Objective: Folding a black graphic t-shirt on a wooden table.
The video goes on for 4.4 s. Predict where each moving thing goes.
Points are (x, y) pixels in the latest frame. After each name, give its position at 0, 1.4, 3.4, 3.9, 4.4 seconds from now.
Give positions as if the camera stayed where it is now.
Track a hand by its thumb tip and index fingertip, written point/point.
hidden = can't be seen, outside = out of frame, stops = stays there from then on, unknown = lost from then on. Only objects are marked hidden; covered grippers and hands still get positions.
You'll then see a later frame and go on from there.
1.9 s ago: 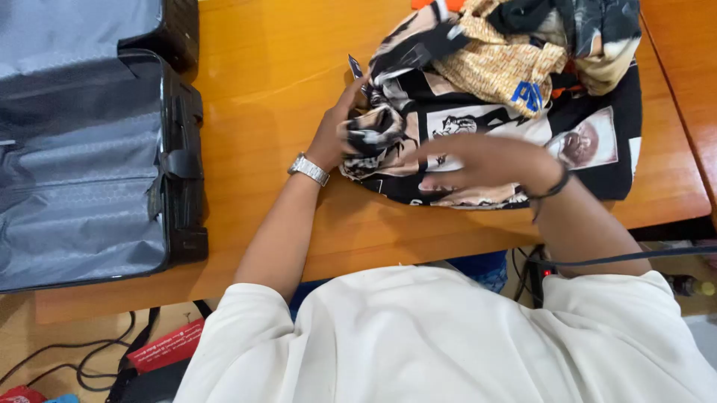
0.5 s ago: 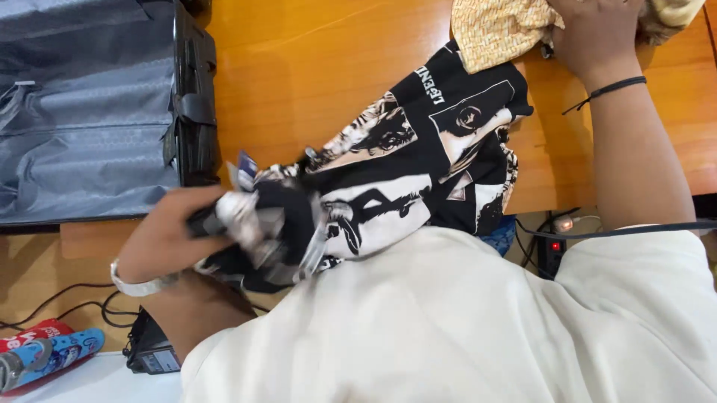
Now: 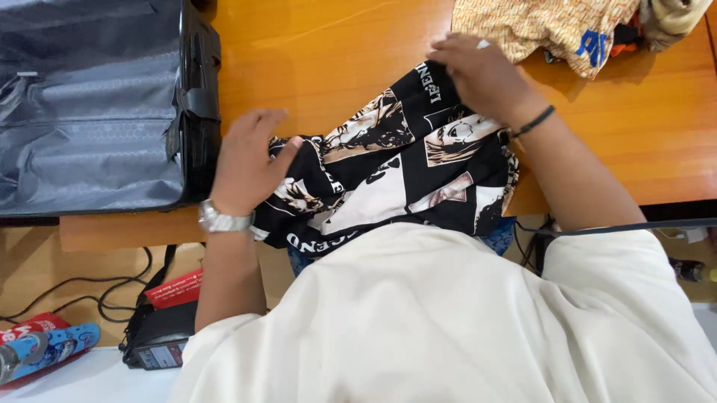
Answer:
black graphic shirt: (387, 174) (394, 78) (416, 110) stops
pile of clothes with yellow patterned garment: (566, 28) hidden hidden hidden (600, 45)
left hand: (300, 148)/(284, 121) (235, 61)/(209, 4) (367, 179)/(362, 142) (368, 177)/(362, 141) (362, 179)/(355, 141)
right hand: (448, 75)/(437, 65) outside unknown

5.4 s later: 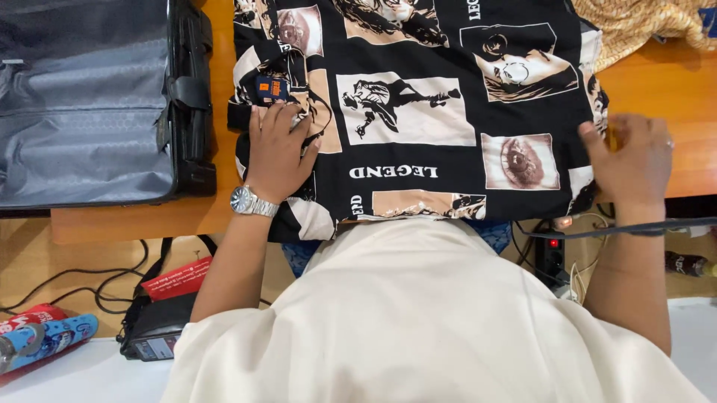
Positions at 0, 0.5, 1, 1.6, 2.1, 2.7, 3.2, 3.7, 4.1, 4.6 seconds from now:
black graphic shirt: (412, 110) (406, 108) (413, 108) (412, 98) (442, 59) (448, 39) (431, 40) (440, 42) (438, 48) (444, 52)
left hand: (315, 140)/(306, 116) (275, 176)/(254, 167) (284, 163)/(266, 151) (304, 112)/(264, 72) (374, 39)/outside outside (288, 106)/(270, 84) (306, 45)/(292, 47) (298, 91)/(277, 51) (293, 123)/(274, 78)
right hand: (580, 136)/(612, 130) (551, 158)/(591, 161) (556, 148)/(598, 90) (556, 146)/(564, 98) (532, 51)/(537, 7) (567, 14)/outside (594, 79)/(637, 20) (601, 102)/(646, 54) (606, 98)/(637, 55) (625, 93)/(635, 70)

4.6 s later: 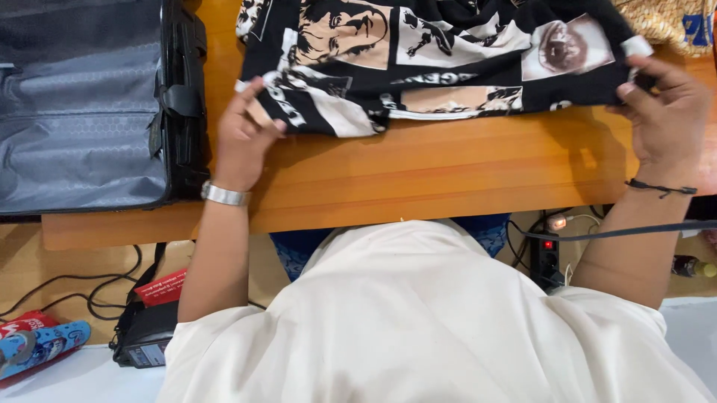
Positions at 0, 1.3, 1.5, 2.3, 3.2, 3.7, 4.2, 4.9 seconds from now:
black graphic shirt: (437, 54) (429, 74) (430, 77) (425, 107) (430, 101) (426, 85) (423, 71) (414, 101)
pile of clothes with yellow patterned garment: (667, 20) (667, 20) (667, 20) (667, 20) (667, 20) (667, 20) (667, 20) outside
left hand: (286, 127)/(267, 82) (260, 189)/(252, 142) (232, 185)/(221, 130) (255, 170)/(237, 151) (268, 98)/(235, 67) (391, 9)/outside outside (468, 47)/(480, 49)
right hand: (621, 92)/(631, 68) (610, 160)/(610, 137) (635, 150)/(646, 125) (593, 168)/(622, 157) (664, 83)/(680, 68) unknown

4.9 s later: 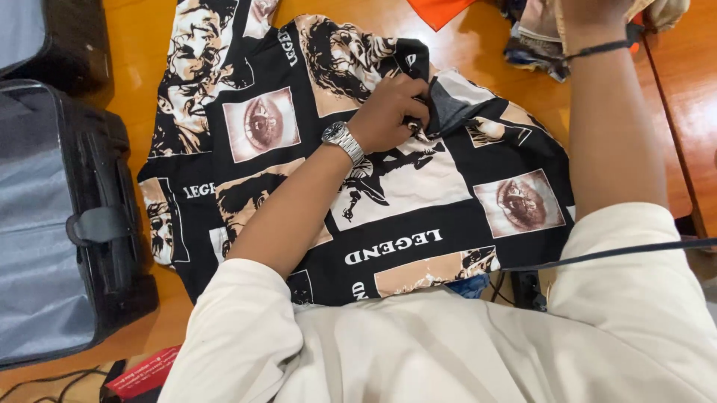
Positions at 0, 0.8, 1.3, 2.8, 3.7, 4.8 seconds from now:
black graphic shirt: (364, 185) (368, 185) (371, 170) (378, 183) stops
pile of clothes with yellow patterned garment: (555, 31) (536, 44) (580, 78) stops
left hand: (408, 127)/(420, 130) (413, 126)/(429, 122) (433, 114)/(457, 108) (521, 76)/(523, 74) (505, 82)/(518, 80) (494, 71)/(503, 75)
right hand: (508, 6)/(511, 6) (526, 45)/(532, 43) (575, 160)/(591, 143) (521, 227)/(512, 201) (572, 137)/(581, 132) (568, 102)/(586, 102)

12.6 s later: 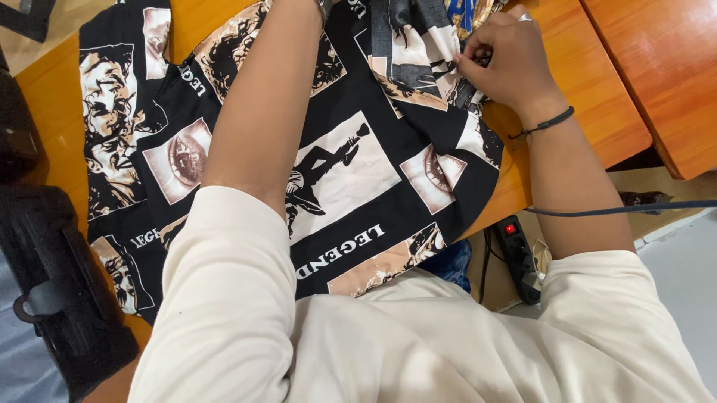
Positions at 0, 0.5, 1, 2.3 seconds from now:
black graphic shirt: (314, 157) (321, 153) (316, 154) (331, 137)
right hand: (458, 59)/(478, 61) (460, 65)/(486, 63) (494, 47)/(502, 49) (566, 182)/(589, 187)

